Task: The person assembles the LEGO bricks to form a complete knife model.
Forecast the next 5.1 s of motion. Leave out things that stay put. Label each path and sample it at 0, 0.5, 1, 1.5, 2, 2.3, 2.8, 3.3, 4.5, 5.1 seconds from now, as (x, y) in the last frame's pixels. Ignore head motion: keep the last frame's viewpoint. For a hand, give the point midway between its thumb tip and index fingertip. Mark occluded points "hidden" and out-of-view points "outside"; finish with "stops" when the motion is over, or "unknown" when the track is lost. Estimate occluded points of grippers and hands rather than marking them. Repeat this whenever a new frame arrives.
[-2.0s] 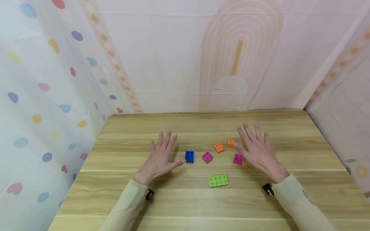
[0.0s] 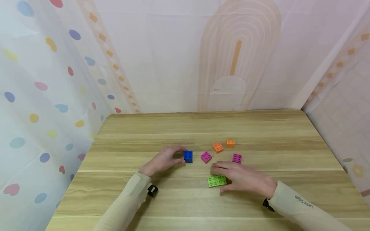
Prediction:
blue square brick: (188, 157) (188, 156) (189, 157) (189, 158) (191, 164) (194, 167) (198, 172) (198, 172) (198, 177) (197, 177)
long lime green brick: (217, 181) (217, 181) (219, 175) (217, 167) (216, 162) (215, 161) (215, 160) (211, 163) (199, 169) (198, 170)
left hand: (178, 155) (178, 156) (178, 156) (179, 157) (181, 163) (183, 167) (187, 172) (188, 172) (181, 171) (185, 170)
right hand: (207, 181) (209, 181) (211, 175) (209, 167) (208, 163) (207, 162) (206, 162) (203, 163) (192, 170) (191, 171)

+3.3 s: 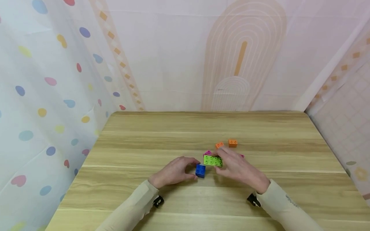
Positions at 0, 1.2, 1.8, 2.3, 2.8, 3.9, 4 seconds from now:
long lime green brick: (213, 161) (201, 167) stops
right hand: (205, 161) (194, 168) (193, 169) stops

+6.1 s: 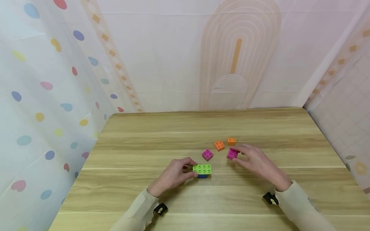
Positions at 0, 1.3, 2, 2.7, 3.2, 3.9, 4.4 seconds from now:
magenta square brick: (232, 154) (212, 162) (204, 166) stops
right hand: (222, 153) (202, 162) (194, 166) (193, 168) (192, 168) (196, 166) (196, 168)

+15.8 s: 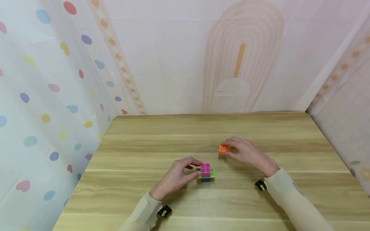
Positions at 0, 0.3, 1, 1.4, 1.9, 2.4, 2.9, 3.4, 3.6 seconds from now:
orange square brick: (224, 148) (225, 150) (219, 156) (217, 159) (212, 163) (209, 165) stops
right hand: (215, 148) (215, 149) (210, 156) (208, 159) (203, 162) (201, 166) (199, 166) stops

